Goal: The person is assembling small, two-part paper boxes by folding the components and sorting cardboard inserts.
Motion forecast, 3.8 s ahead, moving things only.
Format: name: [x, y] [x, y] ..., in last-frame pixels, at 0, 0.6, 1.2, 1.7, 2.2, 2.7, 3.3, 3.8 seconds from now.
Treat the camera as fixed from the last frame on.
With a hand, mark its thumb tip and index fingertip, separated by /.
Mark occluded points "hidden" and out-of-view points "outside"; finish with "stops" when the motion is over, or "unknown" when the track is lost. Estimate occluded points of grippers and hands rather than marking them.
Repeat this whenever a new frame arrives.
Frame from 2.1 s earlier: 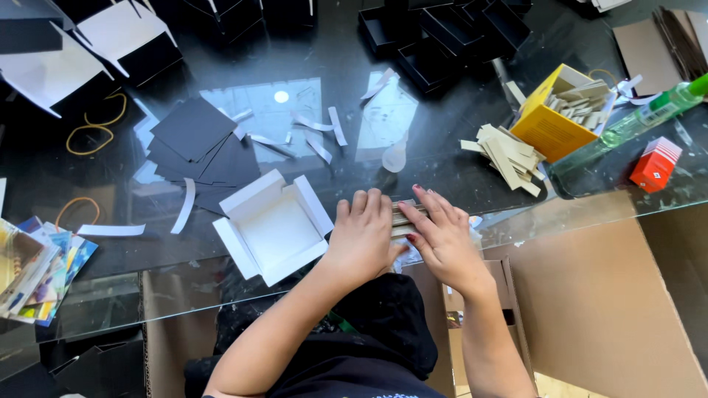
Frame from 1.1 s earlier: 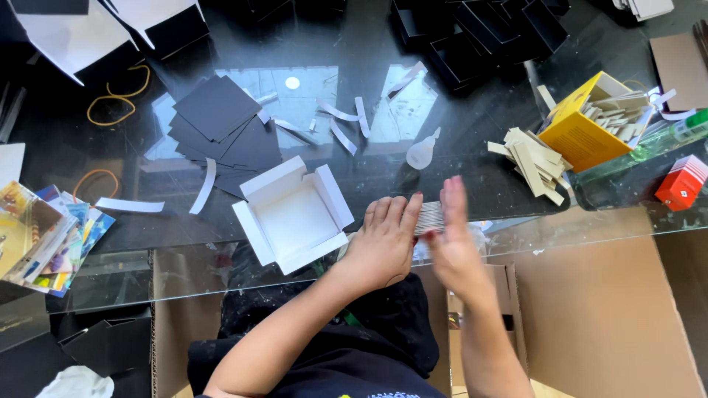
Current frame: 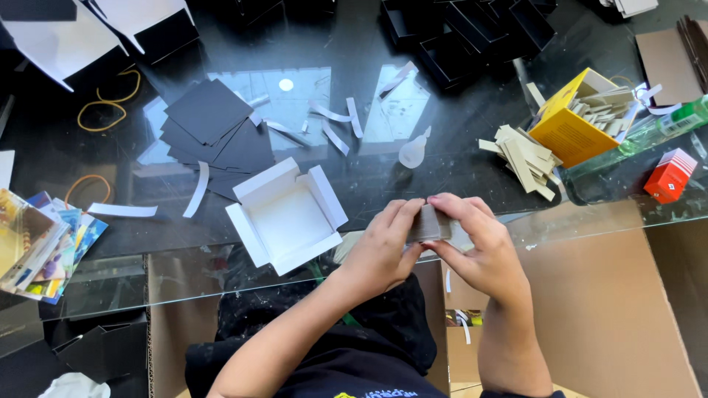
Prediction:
thick stack of cardboard strips: [428, 224] [418, 219] [415, 221] [411, 231] [418, 229] [412, 230] [505, 184] [496, 180]
thin stack of cream cardboard strips: hidden hidden hidden hidden [408, 244] [405, 244] [406, 221] [369, 264]
left hand: [422, 246]/[421, 198] [416, 242]/[405, 202] [421, 245]/[401, 214] [404, 245]/[402, 217] [401, 233]/[407, 220] [403, 235]/[407, 223] [394, 233]/[402, 226] [352, 275]/[371, 270]
right hand: [425, 246]/[433, 199] [415, 259]/[455, 190] [408, 229]/[415, 202] [416, 235]/[415, 225] [417, 236]/[427, 206] [412, 235]/[410, 223] [518, 204]/[532, 195] [513, 202]/[524, 195]

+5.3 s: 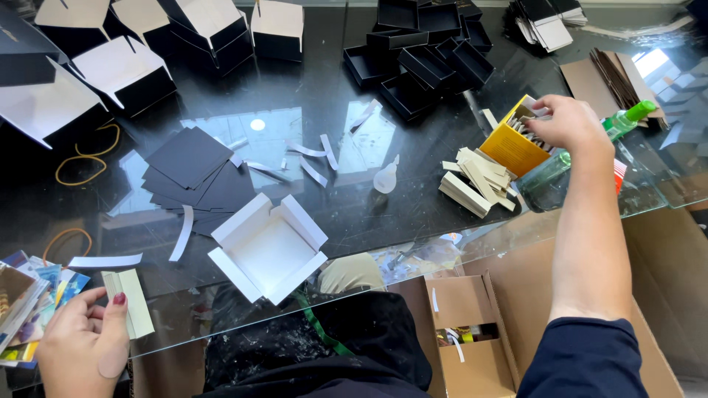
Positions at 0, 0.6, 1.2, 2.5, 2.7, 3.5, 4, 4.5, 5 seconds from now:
bundle of cardboard strips: hidden hidden [548, 104] [404, 245] [406, 245] [392, 255] [391, 248] [397, 253] [398, 253]
left hand: [120, 298]/[105, 295] [94, 308]/[79, 303] [126, 347]/[122, 332] [396, 257]/[403, 240] [397, 256]/[404, 242] [411, 253]/[400, 250] [397, 254]/[396, 245] [394, 261]/[399, 249] [394, 264]/[399, 250]
right hand: [528, 123]/[529, 111] [534, 111]/[531, 119] [568, 105]/[556, 105] [529, 111]/[524, 109] [543, 100]/[539, 100] [523, 134]/[519, 123] [515, 134]/[514, 125] [530, 130]/[520, 127] [549, 102]/[543, 98]

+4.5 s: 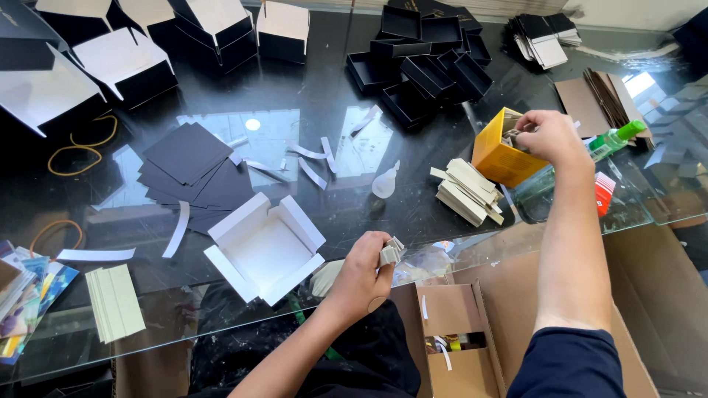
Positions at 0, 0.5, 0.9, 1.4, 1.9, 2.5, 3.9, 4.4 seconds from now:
bundle of cardboard strips: [391, 253] [391, 253] [373, 245] [367, 237] [389, 243] [393, 246] [377, 241] [381, 238]
left hand: [387, 261]/[393, 249] [387, 263]/[393, 250] [409, 262]/[393, 251] [398, 253]/[376, 252] [399, 269]/[394, 249] [381, 268]/[384, 241] [376, 260]/[371, 227] [373, 260]/[367, 213]
right hand: [524, 139]/[513, 135] [542, 113]/[536, 109] [482, 225]/[468, 220] [436, 242]/[428, 244] [401, 244]/[411, 230] [392, 251]/[390, 232] [385, 251]/[375, 241] [376, 269]/[369, 235]

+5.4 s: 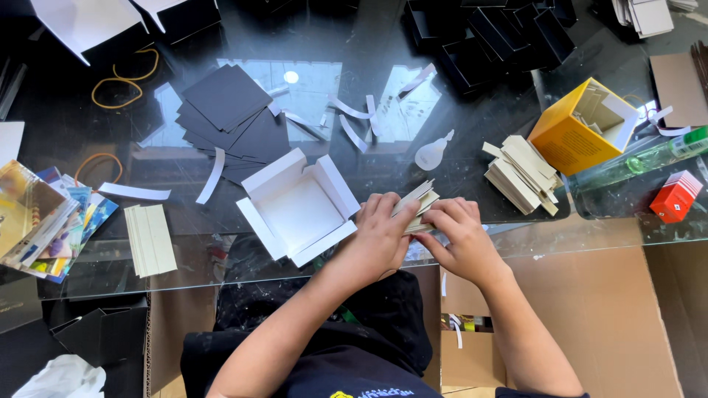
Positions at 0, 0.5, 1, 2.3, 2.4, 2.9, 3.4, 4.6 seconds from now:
left hand: [409, 236]/[417, 203] [408, 232]/[412, 217] [411, 222]/[407, 208] [391, 215]/[407, 205] [390, 212]/[411, 194] [418, 231]/[411, 207] [410, 230]/[411, 204] [392, 213]/[402, 196]
right hand: [417, 233]/[420, 217] [423, 233]/[421, 222] [428, 243]/[431, 231] [440, 219]/[428, 210] [438, 221]/[430, 214] [442, 226]/[431, 219] [428, 218]/[421, 213] [427, 234]/[423, 228]

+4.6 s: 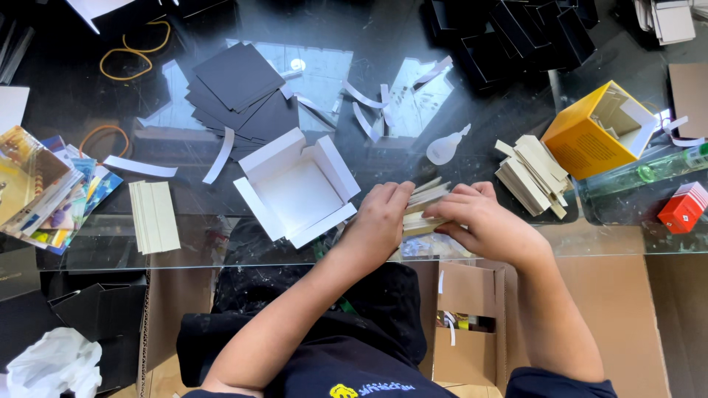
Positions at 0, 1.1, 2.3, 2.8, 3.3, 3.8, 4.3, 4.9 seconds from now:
bundle of cardboard strips: [423, 209] [421, 206] [436, 205] [434, 212] [434, 209] [424, 219] [433, 228] [428, 227]
left hand: [401, 205]/[412, 188] [404, 209]/[412, 201] [414, 228]/[427, 188] [432, 229]/[428, 199] [431, 230]/[422, 203] [434, 239]/[412, 220] [436, 240]/[436, 226] [432, 243]/[440, 225]
right hand: [435, 228]/[431, 222] [430, 225]/[432, 220] [431, 226]/[443, 179] [423, 245]/[451, 176] [436, 239]/[460, 176] [426, 218]/[423, 202] [431, 238]/[434, 208] [436, 233]/[442, 211]

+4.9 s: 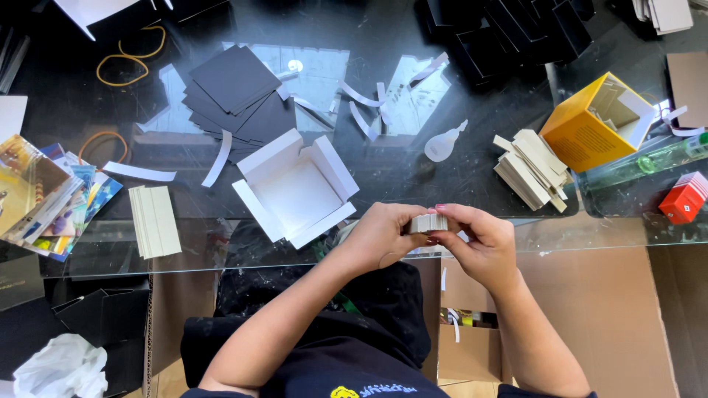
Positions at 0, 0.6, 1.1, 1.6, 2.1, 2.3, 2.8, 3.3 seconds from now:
cream cardboard strip: hidden hidden [451, 223] [553, 183] [539, 154] stops
left hand: [431, 240]/[439, 222] [430, 238]/[434, 229] [431, 240]/[435, 228] [433, 239]/[426, 239] [432, 240]/[428, 233] stops
right hand: [435, 230]/[441, 208] [442, 233]/[446, 210] [450, 222]/[448, 217] [594, 191]/[607, 181] [519, 202]/[524, 184] [437, 236]/[433, 204] [428, 239]/[428, 216] [434, 238]/[438, 217]

